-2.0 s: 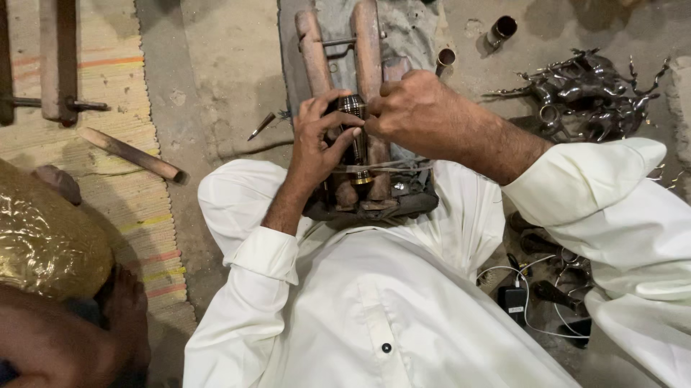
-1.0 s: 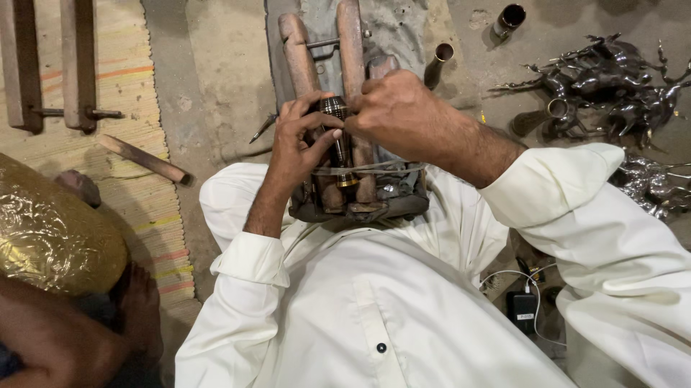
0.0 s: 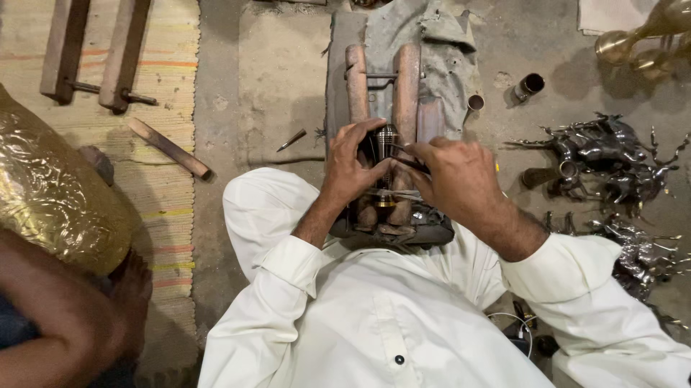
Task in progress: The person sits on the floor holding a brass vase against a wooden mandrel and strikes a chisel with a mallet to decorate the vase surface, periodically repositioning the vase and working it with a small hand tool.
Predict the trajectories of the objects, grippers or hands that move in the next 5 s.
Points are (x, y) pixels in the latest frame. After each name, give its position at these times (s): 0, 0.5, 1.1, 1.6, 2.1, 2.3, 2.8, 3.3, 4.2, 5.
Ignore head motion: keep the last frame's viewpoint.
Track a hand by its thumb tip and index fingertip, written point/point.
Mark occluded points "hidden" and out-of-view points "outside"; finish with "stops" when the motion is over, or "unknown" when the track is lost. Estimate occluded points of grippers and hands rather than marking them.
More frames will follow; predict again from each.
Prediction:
left hand: (392, 163)/(383, 122) (392, 165)/(385, 122) (398, 162)/(388, 118) (395, 162)/(389, 118) (398, 159)/(391, 115) (380, 156)/(391, 114) (378, 152)/(391, 119) (379, 153)/(390, 120) (396, 160)/(389, 122) (400, 160)/(390, 123)
right hand: (407, 172)/(411, 152) (416, 176)/(416, 153) (411, 168)/(411, 164) (406, 157)/(409, 152) (417, 171)/(422, 150) (422, 179)/(418, 157) (419, 182)/(414, 174) (417, 174)/(414, 171) (415, 181)/(417, 157) (415, 167)/(422, 170)

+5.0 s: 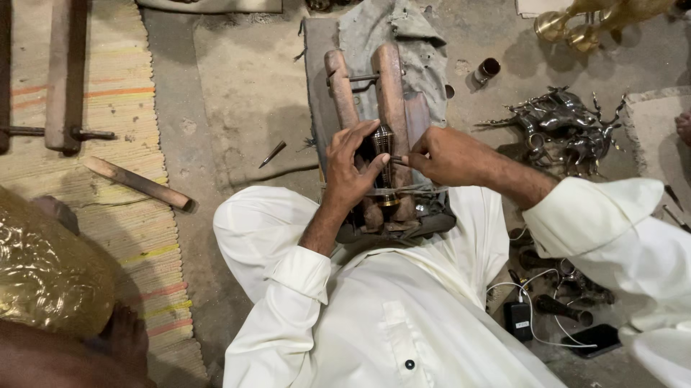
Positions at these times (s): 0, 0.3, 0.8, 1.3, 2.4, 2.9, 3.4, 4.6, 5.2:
small chisel: hidden hidden hidden hidden hidden (378, 228) (430, 165) (428, 172) (431, 171)
left hand: (392, 158)/(377, 123) (391, 157)/(376, 123) (388, 158)/(374, 123) (374, 152)/(371, 125) (346, 227)/(341, 205) (359, 259)/(363, 246) (389, 252)/(383, 240) (364, 251)/(356, 250) (364, 251)/(359, 251)
right hand: (409, 162)/(413, 164) (404, 157)/(419, 174) (403, 157)/(418, 171) (423, 136)/(422, 123) (403, 197)/(404, 196) (371, 240)/(373, 185) (418, 160)/(420, 155) (410, 166)/(409, 168) (412, 167)/(411, 168)

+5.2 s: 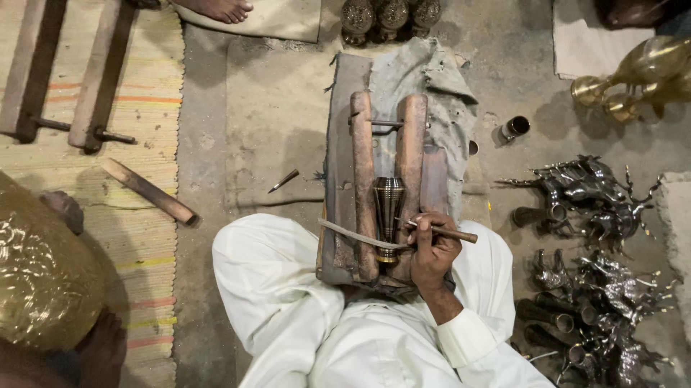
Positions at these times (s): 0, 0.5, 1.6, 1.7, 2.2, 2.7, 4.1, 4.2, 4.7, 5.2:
small chisel: (442, 231) (447, 228) (312, 228) (316, 224) (322, 218) (363, 193) (410, 191) (412, 187) (372, 178) (386, 202)
dark wooden mallet bar: hidden hidden hidden hidden (471, 184) (543, 202) (520, 201) (524, 199) (505, 200) (519, 195)
left hand: (361, 293)/(357, 289) (382, 322)/(391, 314) (330, 248)/(324, 225) (335, 246)/(330, 223) (342, 243)/(336, 220) (382, 206)/(374, 188) (399, 199)/(409, 182) (397, 197)/(410, 180) (393, 196)/(384, 181) (400, 206)/(394, 194)
right hand: (422, 223)/(422, 223) (427, 221)/(425, 212) (428, 204)/(429, 205) (429, 195)/(430, 199) (467, 171)/(456, 185) (539, 191)/(529, 178) (526, 213)/(519, 179) (529, 211)/(523, 174) (500, 217)/(495, 183) (503, 194)/(498, 167)

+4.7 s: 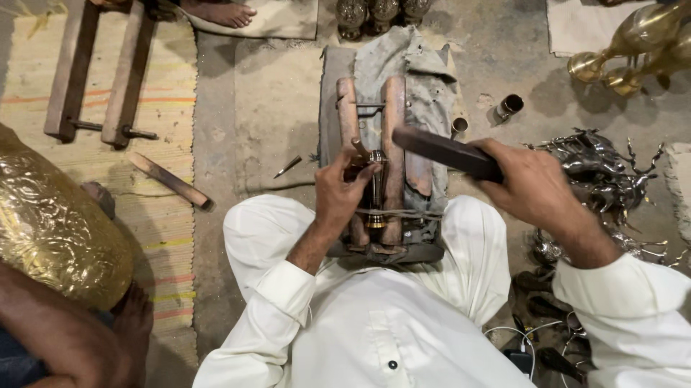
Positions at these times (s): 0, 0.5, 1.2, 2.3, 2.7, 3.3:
small chisel: (361, 151) (374, 173) (398, 159) (419, 161) (417, 159) (408, 163)
dark wooden mallet bar: (484, 164) (494, 156) (498, 145) (504, 162) (480, 200) (496, 182)
left hand: (380, 166)/(372, 153) (388, 176)/(381, 164) (395, 172)/(394, 152) (399, 178)/(412, 158) (400, 176)/(412, 156) (386, 175)/(401, 158)
right hand: (480, 181)/(473, 148) (479, 157)/(471, 130) (501, 162)/(489, 128) (485, 198)/(499, 171) (480, 216)/(488, 189) (496, 191)/(498, 159)

